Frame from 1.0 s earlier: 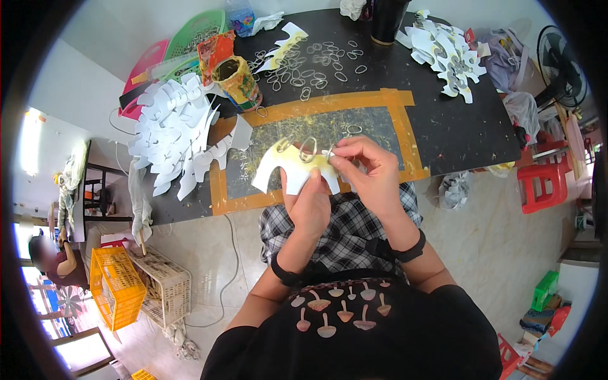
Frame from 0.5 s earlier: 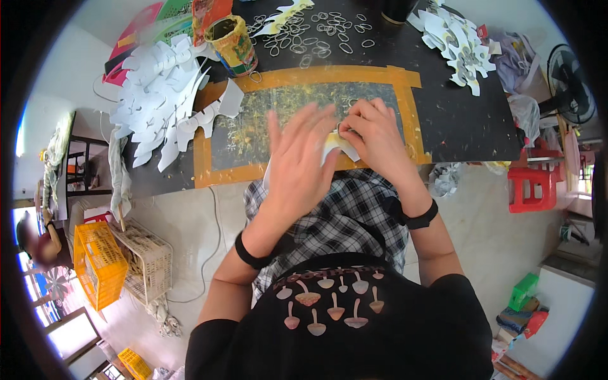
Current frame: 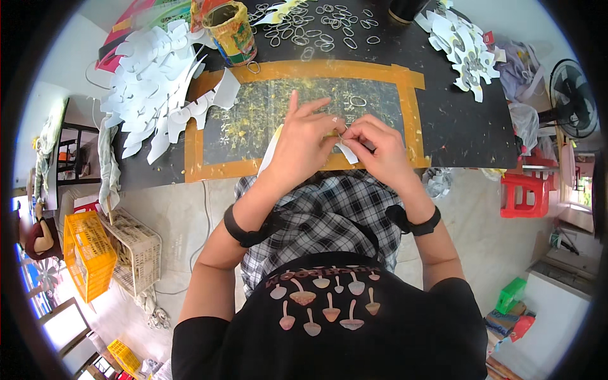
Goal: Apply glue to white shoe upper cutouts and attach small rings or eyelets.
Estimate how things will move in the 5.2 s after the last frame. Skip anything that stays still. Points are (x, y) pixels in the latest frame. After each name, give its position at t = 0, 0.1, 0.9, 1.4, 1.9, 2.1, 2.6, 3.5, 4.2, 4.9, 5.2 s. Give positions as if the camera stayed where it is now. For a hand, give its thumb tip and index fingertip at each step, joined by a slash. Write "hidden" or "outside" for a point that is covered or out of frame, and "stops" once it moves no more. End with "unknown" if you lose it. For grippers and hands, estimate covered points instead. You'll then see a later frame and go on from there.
white shoe upper cutout with glue and rings: (309, 144) (310, 144) (285, 145) (284, 146) (284, 147) (284, 147) (309, 146) (332, 149) (290, 144) stops
left hand: (331, 138)/(339, 128) (331, 143)/(339, 135) (336, 147)/(340, 143) (337, 147)/(342, 141) (333, 153)/(345, 144) (335, 155)/(347, 145) (331, 140)/(345, 124) (326, 141)/(340, 121) (324, 154)/(335, 144) (327, 168)/(337, 148) (327, 169)/(336, 148)
right hand: (348, 141)/(350, 137) (352, 145)/(350, 138) (354, 140)/(352, 136) (359, 142)/(354, 136) (365, 143)/(358, 136) (365, 148)/(355, 134) (360, 149)/(354, 124) (354, 147)/(349, 126) (360, 150)/(353, 143) (348, 139)/(351, 128) (351, 139)/(357, 137)

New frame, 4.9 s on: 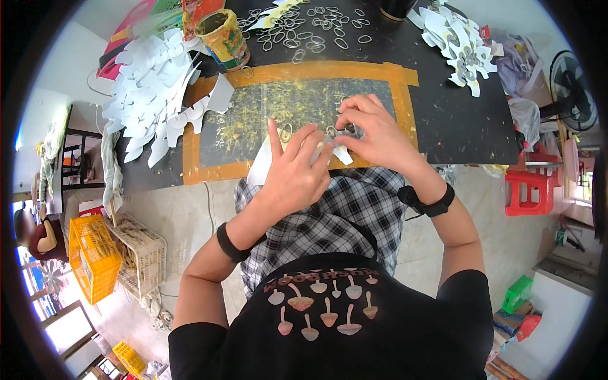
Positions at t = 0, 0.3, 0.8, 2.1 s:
white shoe upper cutout with glue and rings: (287, 145) (288, 146) (295, 146) (284, 160)
oval metal ring: (331, 132) (332, 132) (333, 134) (339, 156)
left hand: (321, 168)/(330, 148) (322, 169)/(330, 148) (329, 172)/(337, 145) (323, 152)/(332, 157)
right hand: (341, 138)/(345, 127) (344, 138)/(351, 136) (348, 136)/(349, 126) (350, 172)/(352, 167)

